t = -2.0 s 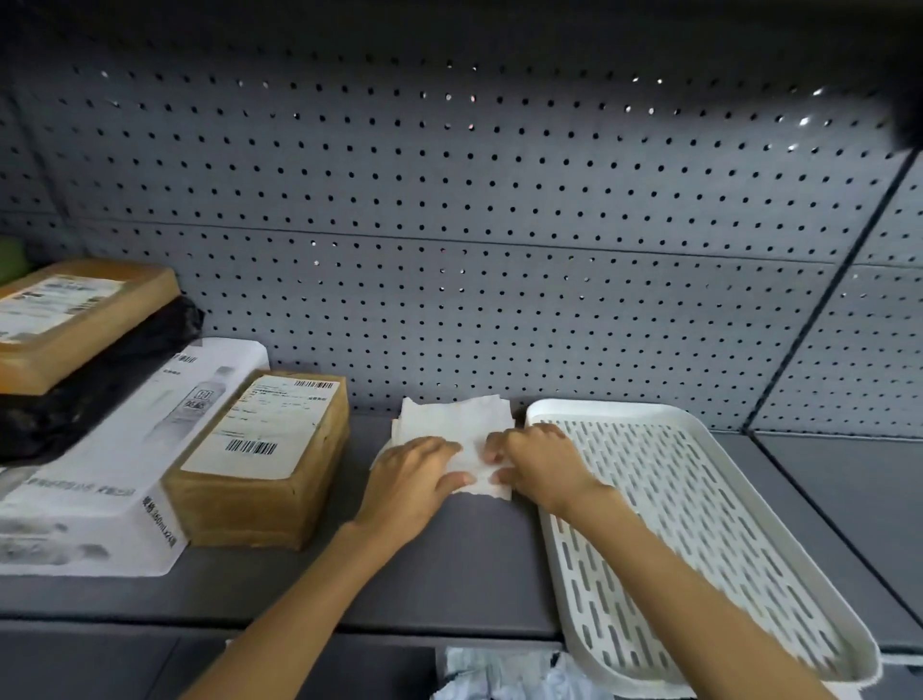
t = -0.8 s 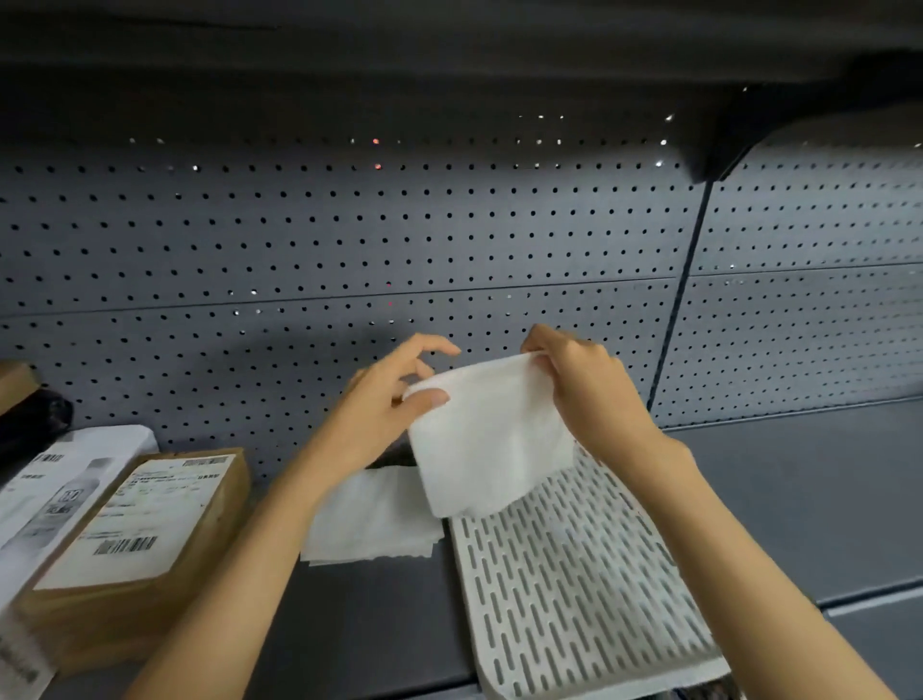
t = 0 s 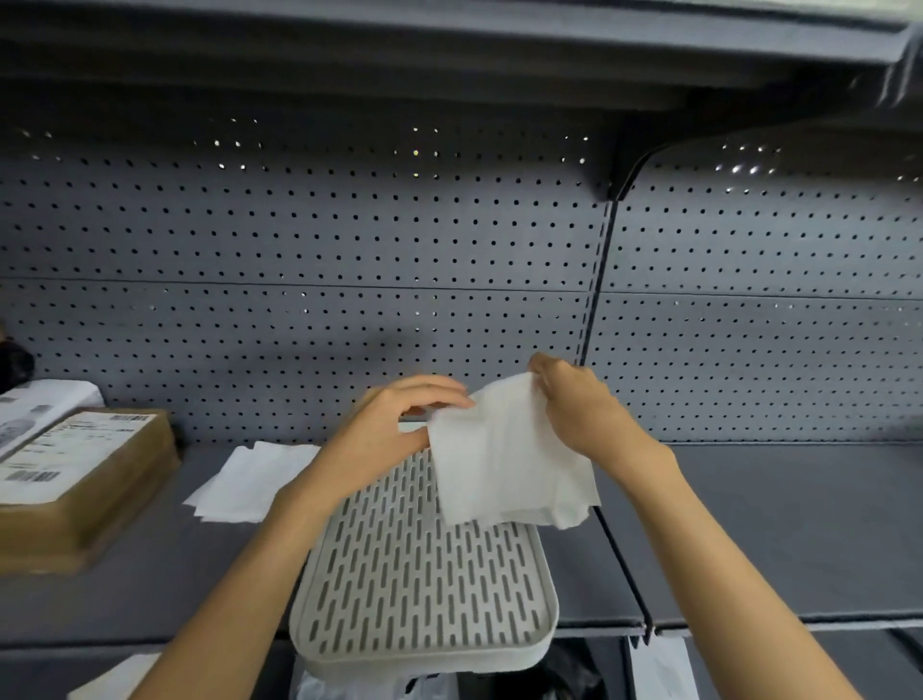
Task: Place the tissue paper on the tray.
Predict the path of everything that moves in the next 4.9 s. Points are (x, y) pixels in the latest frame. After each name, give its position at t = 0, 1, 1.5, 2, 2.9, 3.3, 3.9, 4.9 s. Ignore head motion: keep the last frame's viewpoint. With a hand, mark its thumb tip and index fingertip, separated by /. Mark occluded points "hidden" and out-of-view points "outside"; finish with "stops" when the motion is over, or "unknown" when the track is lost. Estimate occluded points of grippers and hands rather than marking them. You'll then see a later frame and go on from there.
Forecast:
white tissue sheet: (508, 455) (413, 468) (415, 444) (478, 498) (467, 513) (460, 508) (455, 511) (379, 532)
left hand: (438, 429)/(471, 402) (426, 384)/(399, 419) (426, 370)/(423, 340) (437, 548)/(452, 497) (412, 528)/(421, 540) (391, 516)/(400, 519) (363, 500)/(364, 496) (498, 565)/(486, 549)
right hand: (570, 386)/(542, 386) (517, 374)/(499, 354) (477, 374)/(476, 373) (571, 467)/(547, 471) (506, 559)/(506, 534) (527, 531)/(520, 527) (536, 527)/(540, 516) (509, 558)/(489, 547)

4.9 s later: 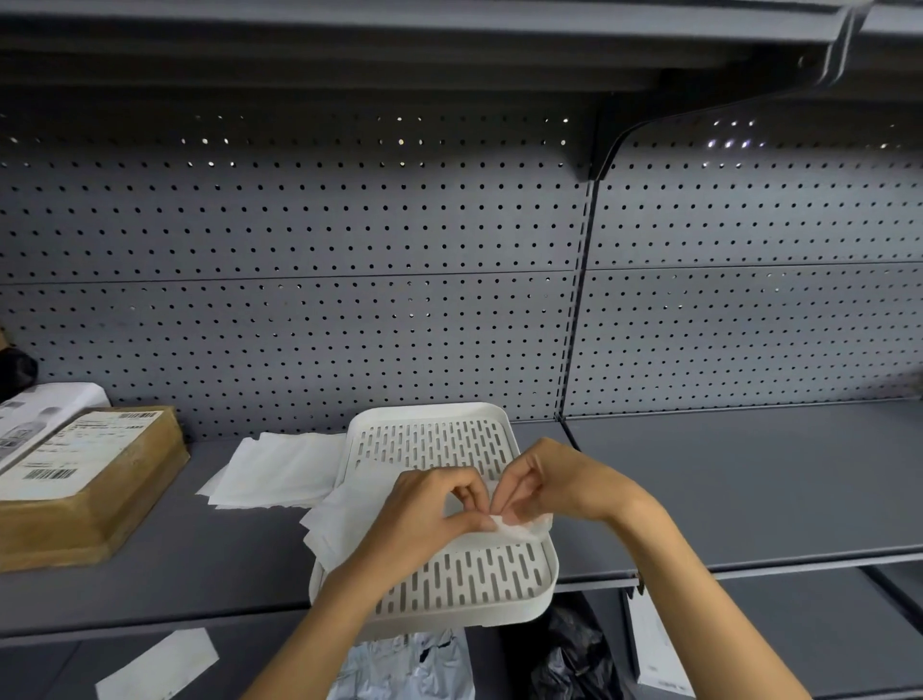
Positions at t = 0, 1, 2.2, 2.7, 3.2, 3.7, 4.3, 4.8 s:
white tissue sheet: (387, 505) (385, 504) (436, 521) (435, 527) (439, 524) (423, 384) (435, 533) (431, 516)
left hand: (499, 527)/(488, 513) (487, 521)/(487, 517) (299, 534)/(341, 519) (332, 535)/(339, 535) (329, 395)/(334, 405) (277, 245)/(294, 256) (333, 383)/(338, 391) (336, 396)/(342, 404)
right hand: (509, 521)/(490, 512) (540, 511)/(505, 497) (536, 547)/(541, 537) (539, 538)/(530, 540) (546, 411)/(536, 426) (605, 269)/(592, 281) (537, 372)/(528, 381) (528, 393)/(508, 392)

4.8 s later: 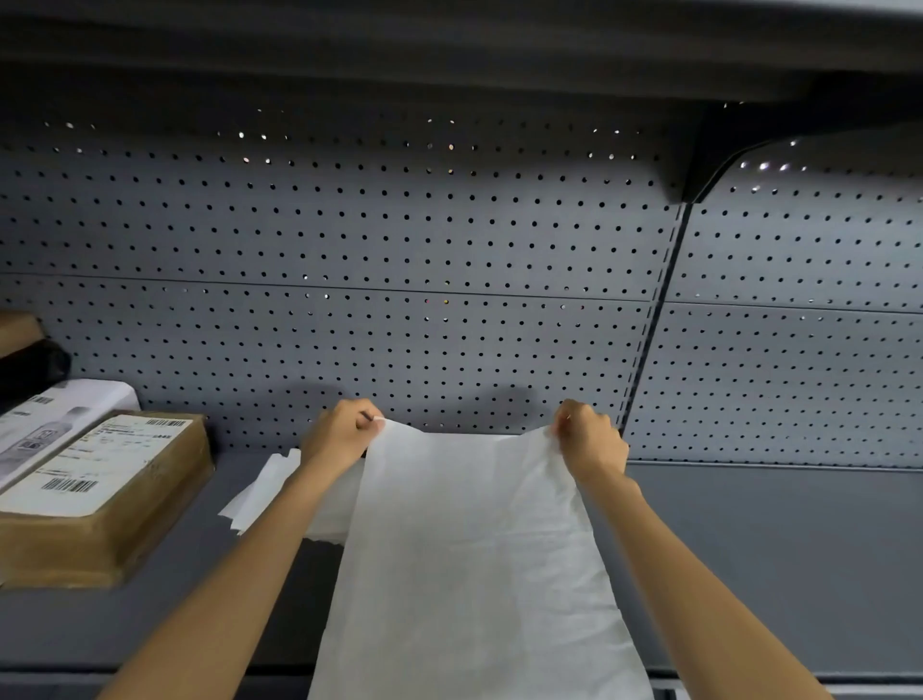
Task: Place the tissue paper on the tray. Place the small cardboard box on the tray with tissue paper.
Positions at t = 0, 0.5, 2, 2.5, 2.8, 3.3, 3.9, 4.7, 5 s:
white tissue sheet: (473, 570) (479, 585) (462, 597) (460, 573) stops
small brown cardboard box: (101, 495) (101, 495) (101, 495) (101, 495) (101, 495) (101, 495) (94, 492) (1, 430) (28, 430)
left hand: (375, 420)/(381, 429) (443, 443)/(455, 415) (425, 501)/(421, 463) (291, 449)/(302, 453) (100, 438)/(108, 438) (47, 474)/(63, 434) (107, 467)/(102, 409) (25, 425)/outside (55, 444)/(14, 330)
right hand: (587, 434)/(563, 431) (539, 447)/(519, 429) (467, 488)/(473, 464) (407, 433)/(408, 479) (231, 419)/(220, 452) (53, 479)/(131, 428) (132, 489)/(186, 444) (98, 416)/(189, 375) (186, 415)/(226, 377)

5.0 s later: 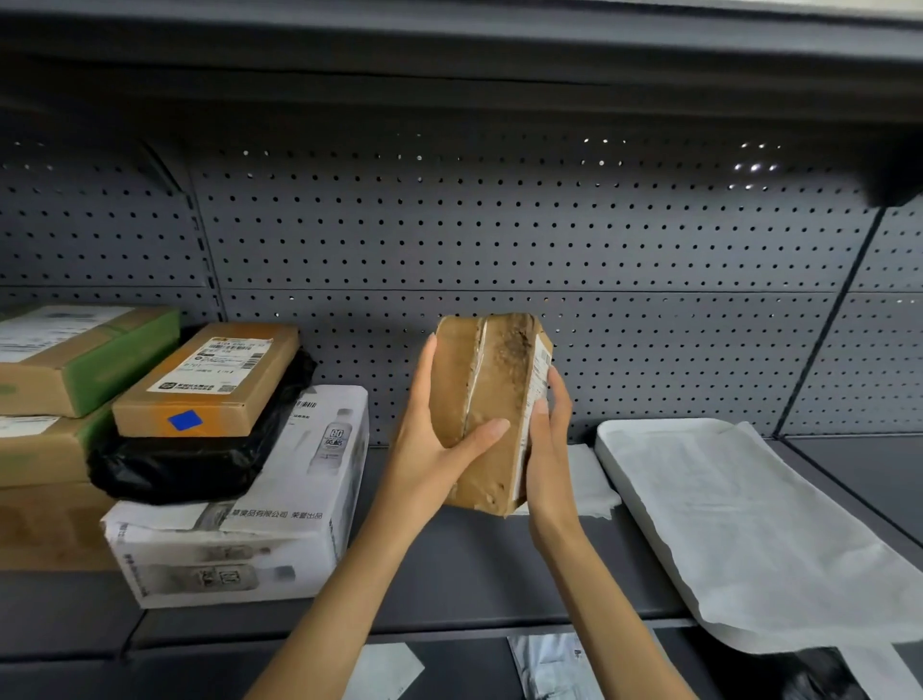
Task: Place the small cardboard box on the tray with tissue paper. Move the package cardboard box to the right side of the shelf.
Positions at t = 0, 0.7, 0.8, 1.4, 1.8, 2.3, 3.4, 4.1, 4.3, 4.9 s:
small brown cardboard box: (487, 413) (509, 411) (521, 410) (692, 390) (762, 463) (756, 487) (748, 500) stops
orange-taped box with black package: (206, 390) (206, 390) (206, 390) (206, 390) (206, 390) (206, 390) (206, 390) (206, 390) (241, 389) (249, 390)
left hand: (509, 424)/(437, 333) (528, 418)/(472, 342) (544, 413)/(485, 339) (702, 380)/(700, 345) (769, 428)/(738, 402) (763, 468)/(739, 429) (396, 420)/(415, 383) (129, 402)/(104, 350) (157, 398)/(134, 347) (143, 393)/(145, 370)
right hand: (540, 401)/(548, 368) (551, 392)/(539, 375) (557, 387)/(544, 374) (745, 371)/(727, 349) (783, 428)/(772, 404) (772, 451)/(761, 427) (427, 412)/(452, 435) (210, 396)/(250, 361) (210, 392)/(257, 352) (234, 395)/(263, 351)

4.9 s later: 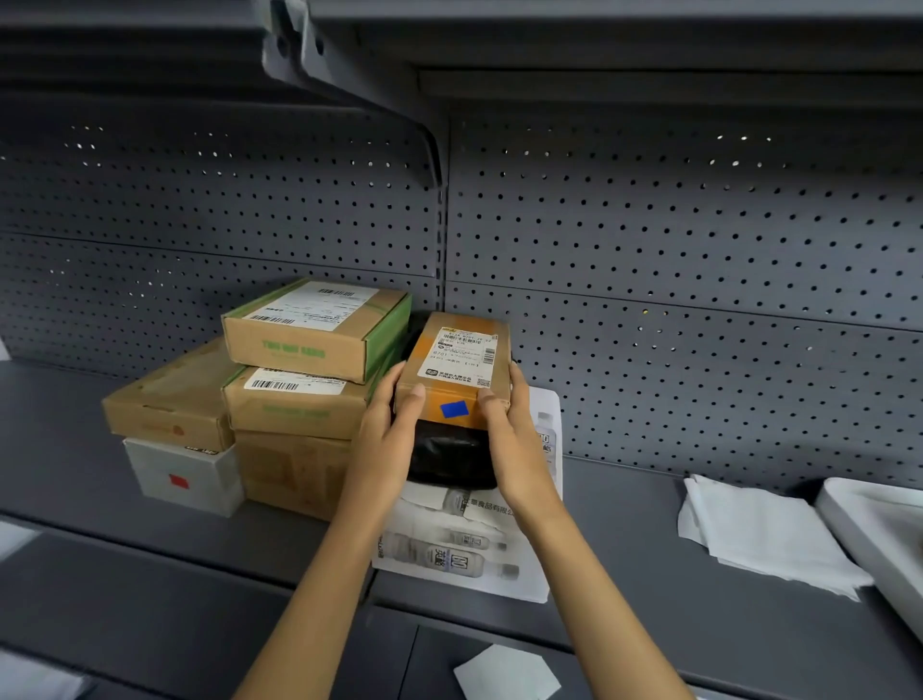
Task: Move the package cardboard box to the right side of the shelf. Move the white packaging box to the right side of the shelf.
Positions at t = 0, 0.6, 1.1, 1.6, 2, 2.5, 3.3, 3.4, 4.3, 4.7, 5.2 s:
orange-taped box with black package: (457, 380) (612, 374) outside hidden hidden hidden outside outside outside outside outside
left hand: (425, 377)/(410, 353) (606, 385)/(598, 351) outside unknown
right hand: (487, 389)/(506, 349) (708, 396)/(725, 352) outside unknown

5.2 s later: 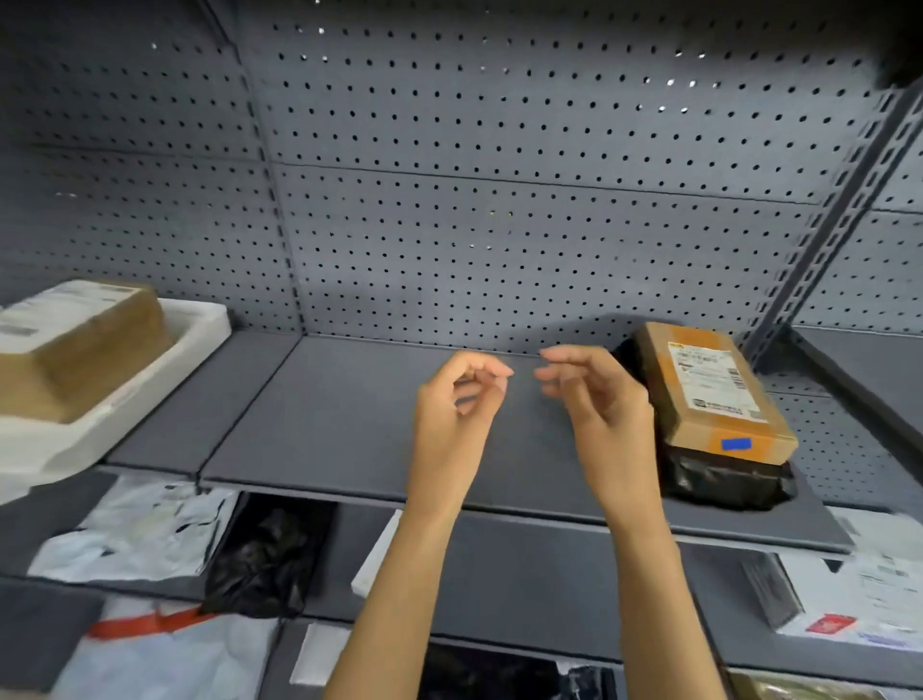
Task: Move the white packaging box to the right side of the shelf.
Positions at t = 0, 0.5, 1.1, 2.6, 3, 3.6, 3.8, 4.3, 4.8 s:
left hand: (499, 382)/(509, 383) (123, 390)/(138, 381) outside outside outside outside outside outside outside
right hand: (574, 378)/(545, 360) (167, 394)/(136, 386) outside outside outside outside outside outside outside

